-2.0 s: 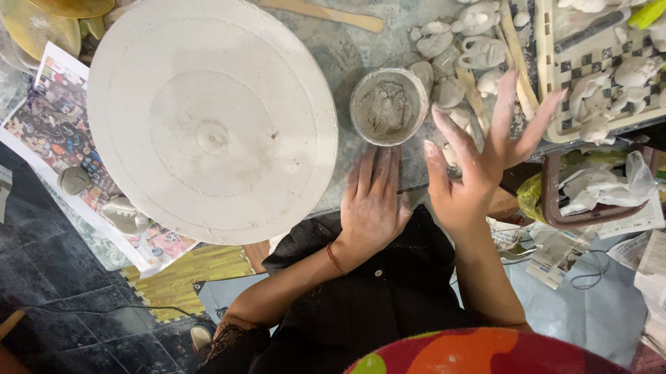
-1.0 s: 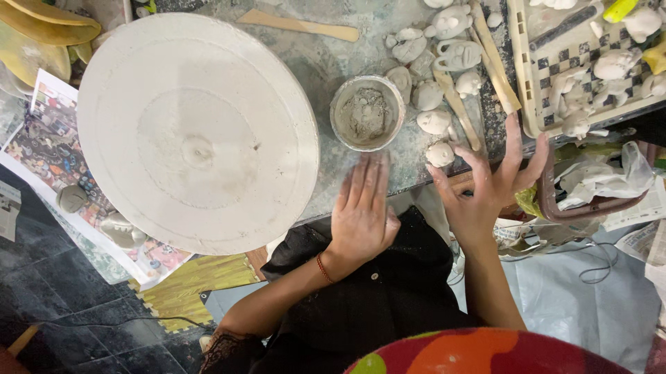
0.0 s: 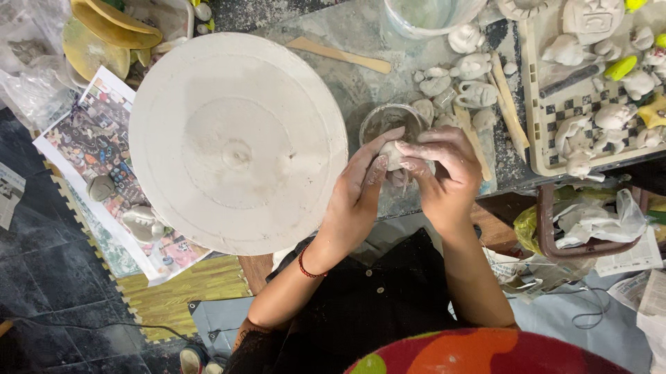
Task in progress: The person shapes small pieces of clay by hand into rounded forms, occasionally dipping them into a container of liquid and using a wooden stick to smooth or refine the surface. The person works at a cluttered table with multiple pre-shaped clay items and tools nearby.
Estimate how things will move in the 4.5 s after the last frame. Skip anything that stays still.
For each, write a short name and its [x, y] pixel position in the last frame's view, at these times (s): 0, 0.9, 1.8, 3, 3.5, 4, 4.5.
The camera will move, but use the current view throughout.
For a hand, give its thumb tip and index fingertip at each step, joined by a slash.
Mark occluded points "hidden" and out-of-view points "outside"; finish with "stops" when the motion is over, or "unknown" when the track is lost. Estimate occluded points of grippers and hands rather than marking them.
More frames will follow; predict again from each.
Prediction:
small rounded white clay figure: [392, 155] [383, 142] stops
left hand: [387, 162]/[397, 132] [381, 152]/[377, 120] [386, 155]/[377, 121] [383, 161]/[381, 129] [384, 158]/[382, 126] [386, 161]/[391, 132] [384, 160]/[386, 128]
right hand: [399, 158]/[407, 146] [400, 151]/[407, 140] [401, 153]/[406, 135] [403, 148]/[408, 132] stops

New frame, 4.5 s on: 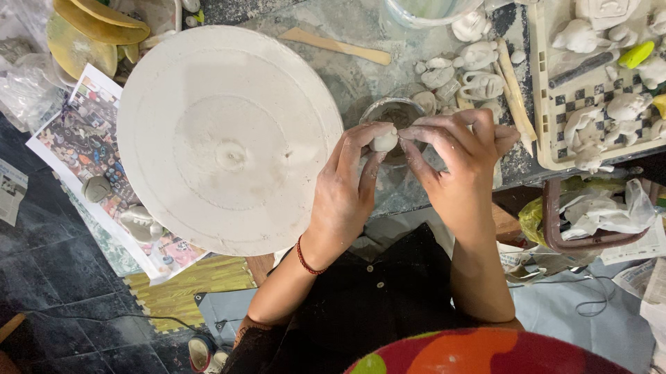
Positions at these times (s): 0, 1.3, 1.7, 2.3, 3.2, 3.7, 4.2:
left hand: [380, 156]/[381, 124] [387, 155]/[373, 123] [386, 149]/[368, 122] [384, 145]/[378, 111] stops
right hand: [405, 143]/[410, 134] [405, 148]/[410, 135] [403, 142]/[406, 134] [398, 146]/[402, 128] [395, 148]/[399, 131] stops

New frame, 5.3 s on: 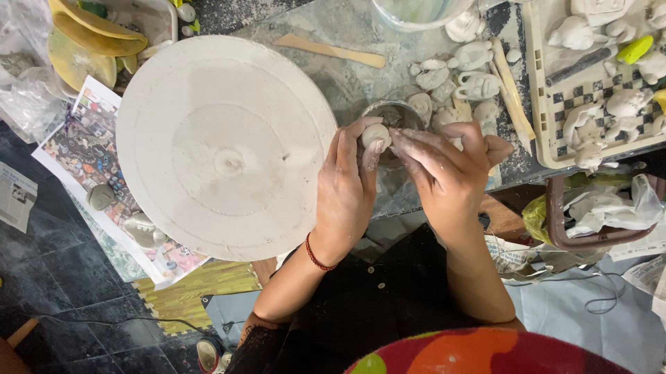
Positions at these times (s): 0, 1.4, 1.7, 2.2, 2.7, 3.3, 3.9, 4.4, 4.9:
left hand: [378, 144]/[371, 120] [385, 166]/[378, 131] [383, 165]/[378, 132] [379, 156]/[378, 131] [377, 158]/[381, 131] [373, 158]/[372, 120] [379, 155]/[379, 121] [374, 158]/[373, 118] [377, 159]/[381, 120]

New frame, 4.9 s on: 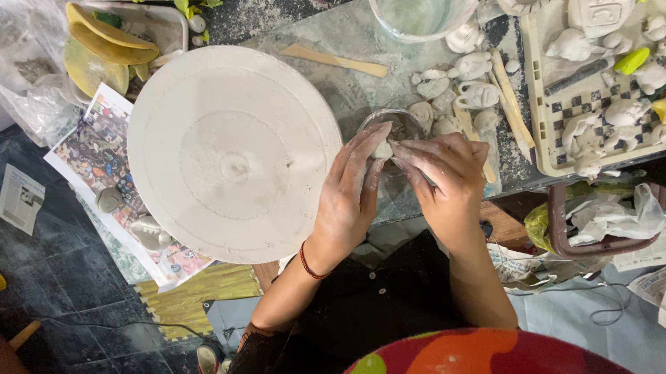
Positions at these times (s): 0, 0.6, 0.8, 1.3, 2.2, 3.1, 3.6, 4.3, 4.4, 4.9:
small rounded white clay figure: [381, 149] [381, 149] [376, 152] [369, 142] [368, 144] [372, 140] [377, 143] [383, 147] stops
left hand: [380, 165]/[384, 127] [380, 163]/[386, 128] [374, 168]/[378, 128] [373, 153]/[364, 108] [364, 155]/[363, 121] [368, 152]/[337, 121] [357, 157]/[371, 126] [372, 158]/[379, 118] [371, 161]/[376, 113] [372, 166]/[381, 117]
right hand: [398, 162]/[398, 145] [393, 159]/[398, 148] [391, 159]/[400, 145] [389, 156]/[391, 137] [388, 155]/[389, 132] [396, 147]/[397, 131] [393, 151]/[393, 136] [398, 151]/[401, 129] [397, 150]/[400, 130] [399, 153]/[398, 136]

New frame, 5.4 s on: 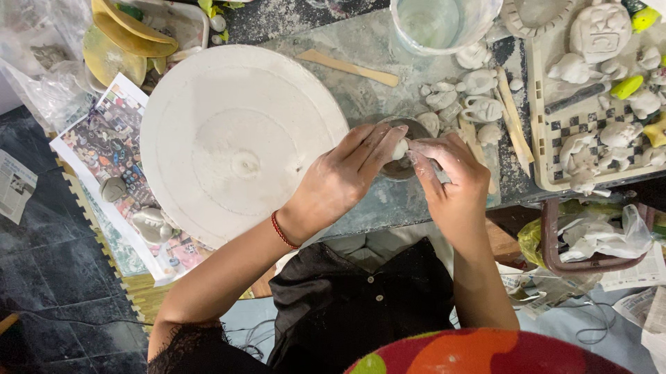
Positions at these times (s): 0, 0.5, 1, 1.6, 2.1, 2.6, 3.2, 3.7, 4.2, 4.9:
left hand: [367, 164]/[396, 123] [365, 164]/[395, 125] [371, 162]/[396, 127] [384, 167]/[400, 124] [380, 169]/[399, 127] [374, 172]/[401, 133] [387, 173]/[406, 131] [374, 172]/[405, 134] [386, 172]/[408, 132] [393, 171]/[404, 129]

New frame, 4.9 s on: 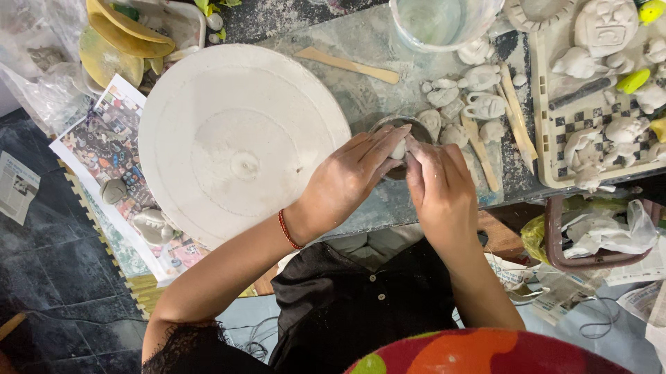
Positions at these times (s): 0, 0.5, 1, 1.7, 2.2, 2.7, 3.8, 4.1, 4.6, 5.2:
small rounded white clay figure: [396, 149] [390, 146] [389, 145] [385, 144] [385, 150] [381, 148] [385, 156] [386, 153] [388, 157] [393, 160]
left hand: [394, 166]/[405, 125] [388, 163]/[393, 129] [385, 160]/[393, 131] [383, 159]/[386, 124] [383, 163]/[383, 131] [379, 159]/[374, 135] [380, 171]/[380, 144] [383, 166]/[381, 142] [380, 169]/[391, 138] [380, 174]/[391, 144]
right hand: [411, 160]/[414, 143] [410, 157]/[415, 133] [403, 154]/[406, 143] [400, 152]/[406, 142] [404, 156]/[406, 144] [398, 155]/[401, 144] [403, 165]/[408, 158] [407, 161]/[416, 148] [404, 170]/[407, 154] [408, 169]/[409, 157]

